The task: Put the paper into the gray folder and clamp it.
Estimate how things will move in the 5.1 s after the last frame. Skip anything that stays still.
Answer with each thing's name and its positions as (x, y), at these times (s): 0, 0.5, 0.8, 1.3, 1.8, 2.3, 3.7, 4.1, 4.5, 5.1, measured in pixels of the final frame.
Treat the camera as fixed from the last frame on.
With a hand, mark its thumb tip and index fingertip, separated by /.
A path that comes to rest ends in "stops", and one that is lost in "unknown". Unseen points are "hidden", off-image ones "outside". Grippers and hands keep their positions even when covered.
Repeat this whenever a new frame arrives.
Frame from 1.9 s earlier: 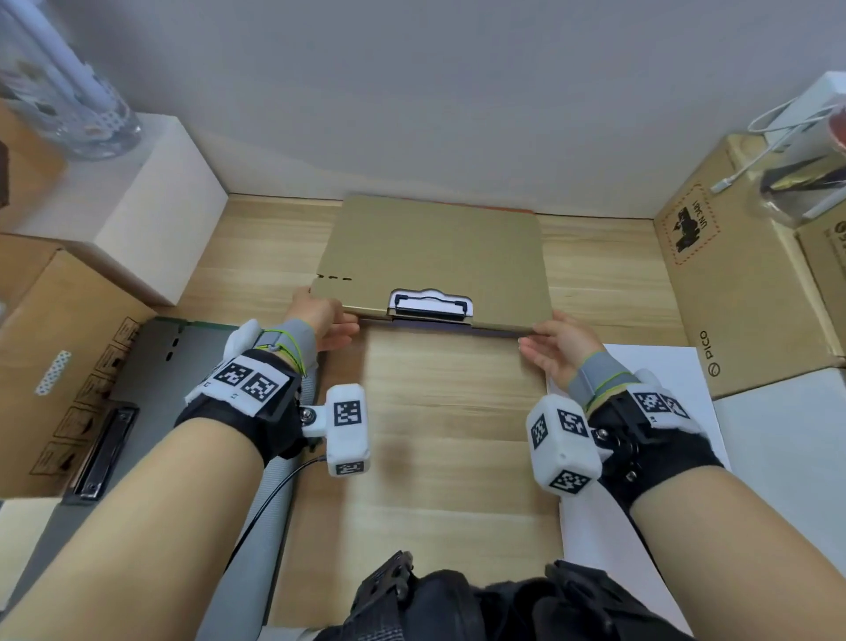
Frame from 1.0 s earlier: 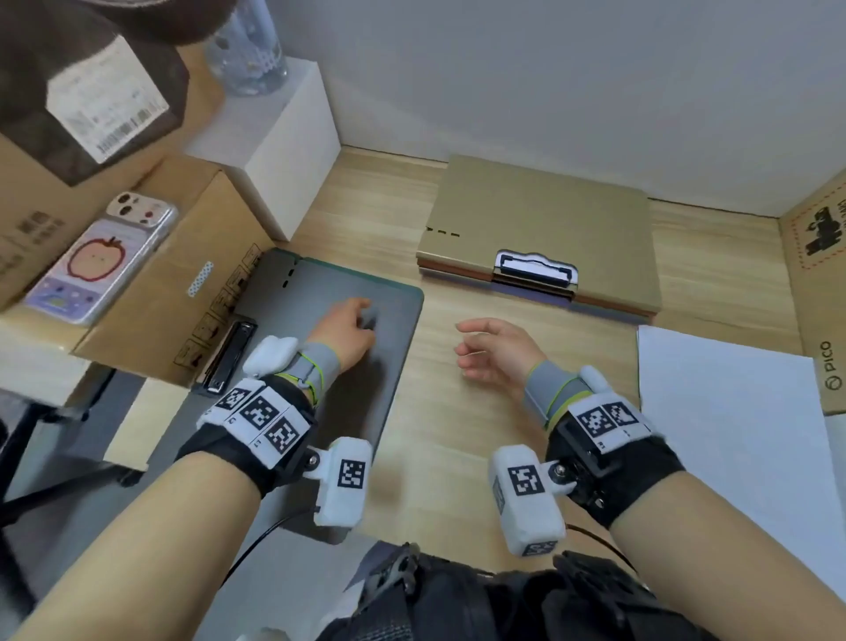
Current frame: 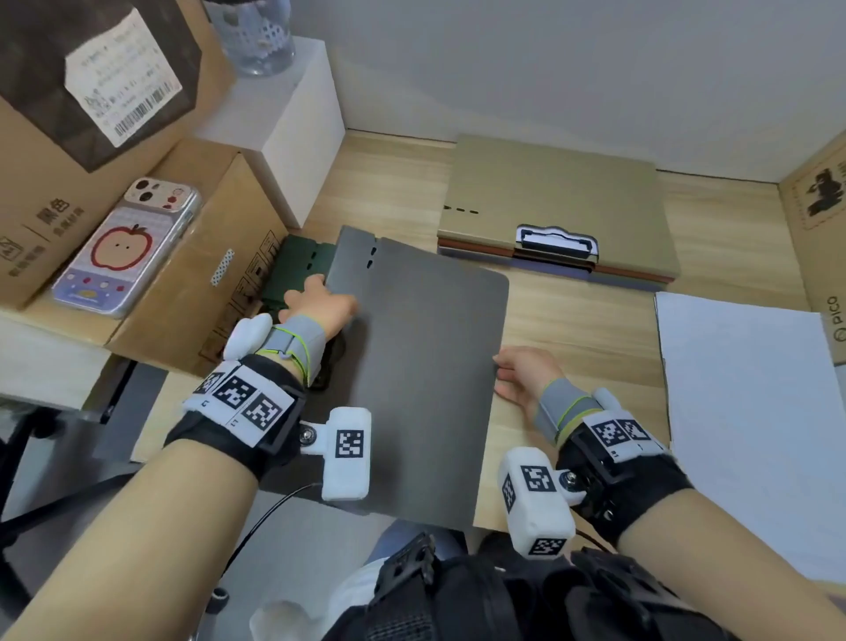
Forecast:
gray folder: (410, 377) (554, 406) (576, 411) (614, 407) (583, 425) (467, 384) (446, 379) stops
white paper sheets: (756, 416) (756, 416) (756, 416) (756, 416) (756, 416) (756, 416) (756, 416) (756, 416) (761, 426) (752, 356)
left hand: (348, 307)/(319, 282) (497, 349)/(459, 334) (517, 349)/(489, 345) (627, 327)/(582, 314) (539, 288)/(578, 252) (312, 305)/(307, 229) (671, 366)/(685, 371) (709, 390)/(679, 381) (723, 392)/(696, 374) (661, 362)/(689, 333)
right hand: (494, 364)/(490, 355) (639, 386)/(638, 388) (666, 388)/(670, 386) (707, 309)/(680, 306) (590, 228)/(551, 235) (529, 360)/(546, 328) (741, 392)/(748, 369) (773, 439)/(788, 403) (773, 441)/(790, 401) (800, 379)/outside

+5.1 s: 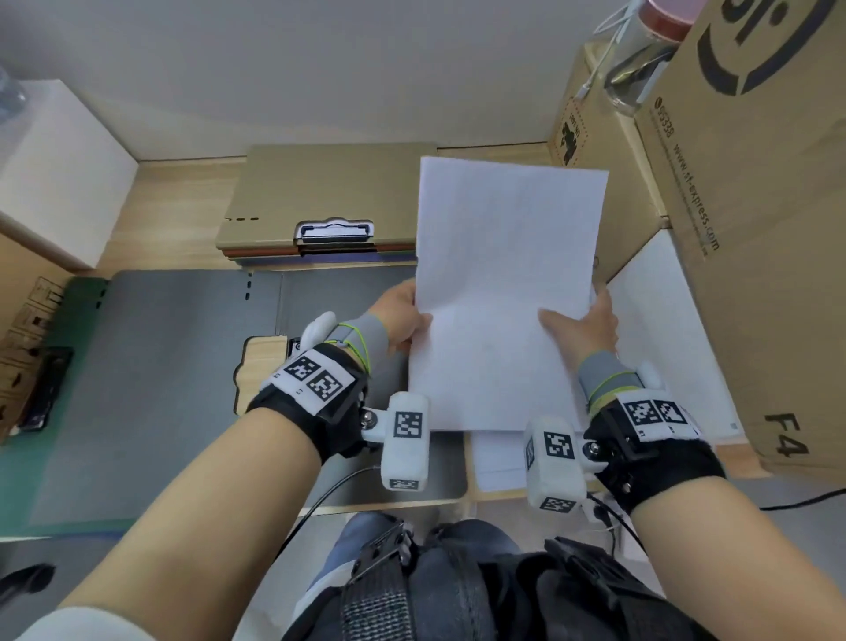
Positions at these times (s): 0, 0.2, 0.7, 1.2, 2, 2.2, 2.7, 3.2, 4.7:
white paper sheets: (505, 297) (443, 230) (367, 213) (369, 213) (374, 279) (383, 322) (375, 363) (377, 365) (332, 373)
left hand: (423, 321)/(446, 289) (357, 280)/(375, 242) (304, 264)/(314, 237) (311, 279)/(318, 249) (282, 262)/(312, 285) (287, 331)/(285, 332) (293, 355)/(286, 367) (302, 357)/(282, 369) (179, 332)/(183, 329)
right hand: (540, 308)/(592, 283) (497, 267)/(504, 256) (418, 262)/(425, 241) (413, 273)/(421, 251) (436, 291)/(435, 280) (429, 331)/(433, 324) (419, 362)/(429, 357) (422, 364)/(433, 356) (285, 327)/(297, 309)

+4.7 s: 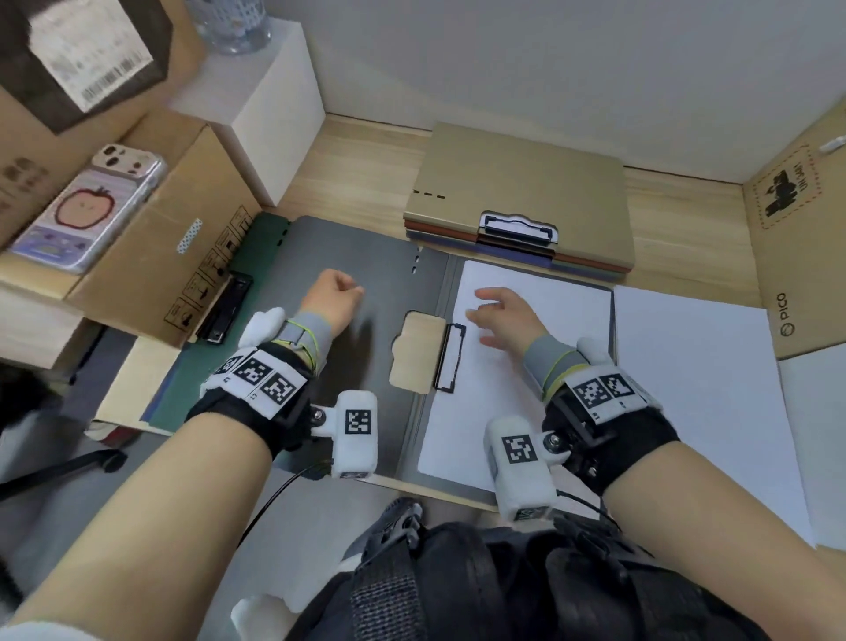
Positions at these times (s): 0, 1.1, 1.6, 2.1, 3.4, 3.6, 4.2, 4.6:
gray folder: (426, 359) (390, 350) (377, 360) (517, 376) (522, 387) (518, 374) (535, 194) (522, 198)
left hand: (358, 290)/(358, 288) (247, 263)/(254, 260) (386, 228)/(391, 201) (532, 274)/(507, 263) (503, 239)/(474, 237) (511, 223)/(471, 236) (406, 129)/(400, 166) (407, 175)/(409, 181)
right hand: (467, 314)/(472, 297) (382, 321)/(393, 310) (401, 249)/(401, 263) (580, 263)/(560, 252) (602, 340)/(588, 328) (608, 313)/(586, 293) (624, 244)/(671, 228) (621, 247)/(632, 228)

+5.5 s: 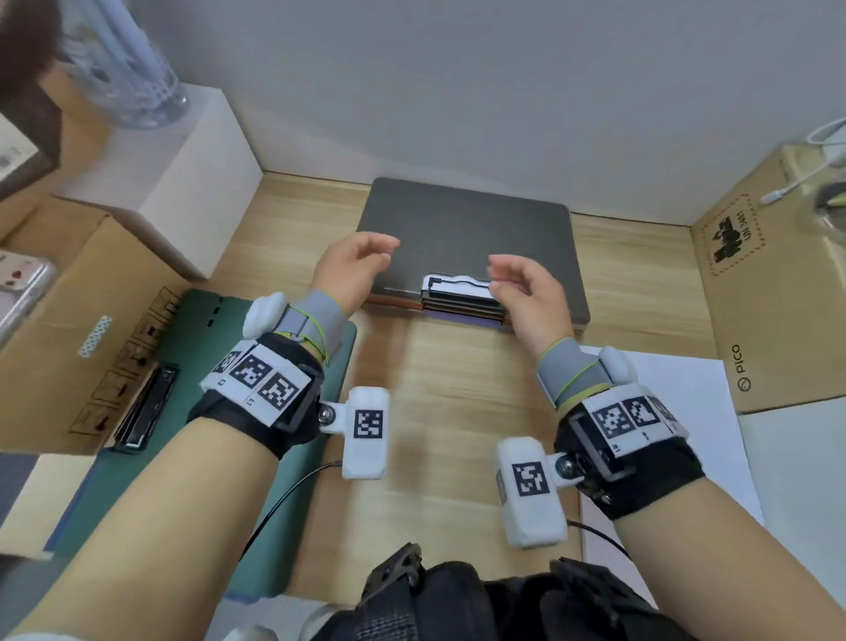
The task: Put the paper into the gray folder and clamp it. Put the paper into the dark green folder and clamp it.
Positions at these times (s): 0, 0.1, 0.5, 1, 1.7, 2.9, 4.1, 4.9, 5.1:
dark green folder: (205, 410) (205, 410) (205, 410) (209, 452) (436, 493) (424, 551) (377, 442) (363, 443) (363, 443)
left hand: (383, 260)/(399, 244) (392, 290)/(407, 281) (267, 369)/(256, 341) (201, 391)/(163, 377) (368, 411)/(364, 412) (387, 375)/(404, 362) (230, 368)/(220, 342) (576, 444)/(583, 446) (589, 452)/(596, 449)
right hand: (492, 288)/(488, 263) (459, 311)/(449, 291) (372, 398)/(365, 378) (335, 412)/(343, 399) (531, 444)/(530, 446) (424, 349)/(399, 336) (431, 415)/(441, 372) (668, 465)/(675, 427) (664, 488)/(677, 441)

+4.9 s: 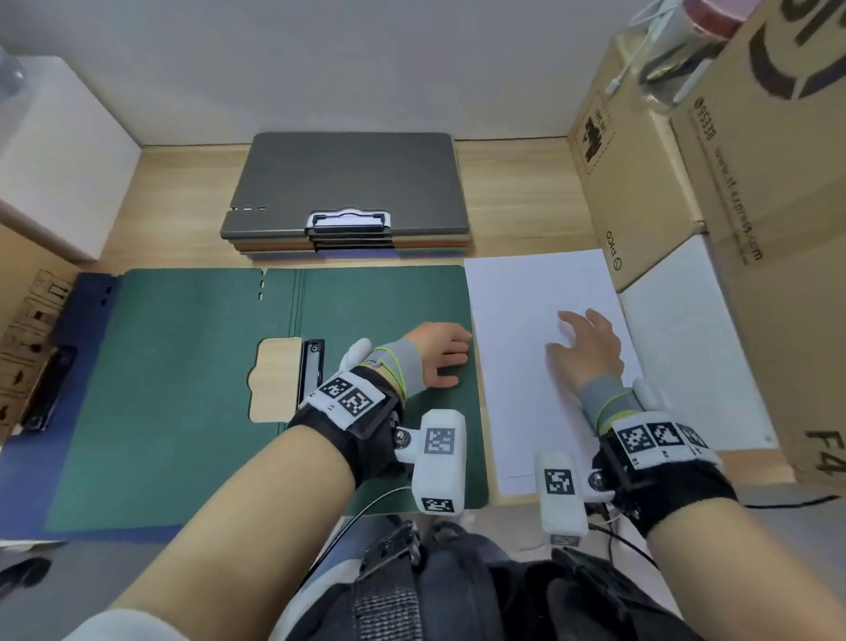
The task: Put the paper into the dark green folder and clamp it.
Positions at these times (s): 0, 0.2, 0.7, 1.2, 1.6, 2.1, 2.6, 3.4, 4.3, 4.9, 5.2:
white paper sheets: (553, 363) (553, 363) (559, 359) (549, 333) (463, 217) (412, 225) (417, 226) (416, 321) (413, 372) (401, 374) (402, 373)
left hand: (467, 339)/(476, 340) (481, 345)/(489, 342) (505, 348)/(497, 338) (475, 350)/(502, 322) (358, 261)/(380, 223) (319, 269)/(324, 234) (325, 268)/(331, 231) (299, 342)/(311, 328) (316, 361)/(296, 376) (308, 367)/(294, 377) (319, 372)/(300, 377)
right hand: (554, 343)/(560, 311) (557, 366)/(567, 325) (553, 374)/(565, 330) (553, 338)/(578, 300) (516, 247)/(540, 215) (460, 265)/(471, 241) (458, 277)/(466, 253) (458, 330)/(459, 315) (447, 371)/(455, 363) (433, 373)/(443, 364) (434, 369)/(448, 356)

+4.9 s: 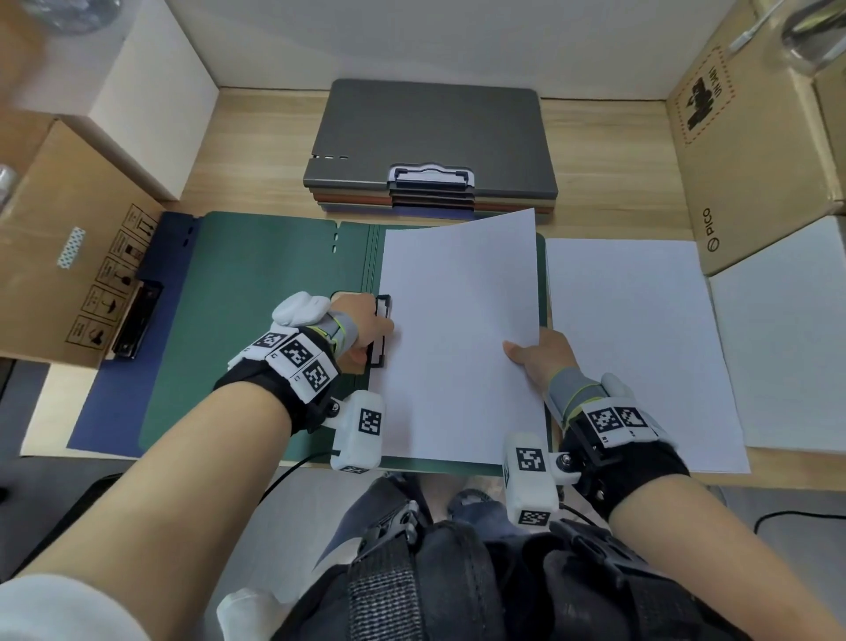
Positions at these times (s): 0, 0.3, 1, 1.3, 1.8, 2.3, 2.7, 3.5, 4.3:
dark green folder: (350, 337) (350, 337) (350, 337) (351, 332) (311, 330) (280, 332) (415, 320) (454, 344) (440, 339)
white paper sheets: (459, 341) (460, 340) (492, 328) (492, 328) (492, 328) (492, 328) (492, 328) hidden hidden
left hand: (378, 323)/(367, 331) (388, 329)/(372, 332) (210, 283)/(185, 283) (191, 306)/(176, 311) (163, 273)/(143, 273) (245, 227)/(207, 202) (471, 233)/(428, 219) (408, 272)/(363, 241) (384, 143)/(362, 177)
right hand: (503, 341)/(511, 333) (504, 337)/(517, 326) (340, 301)/(350, 283) (310, 322)/(322, 311) (309, 312)/(319, 297) (317, 279)/(331, 284) (435, 173)/(428, 198) (523, 308)/(515, 298) (533, 271)/(524, 238)

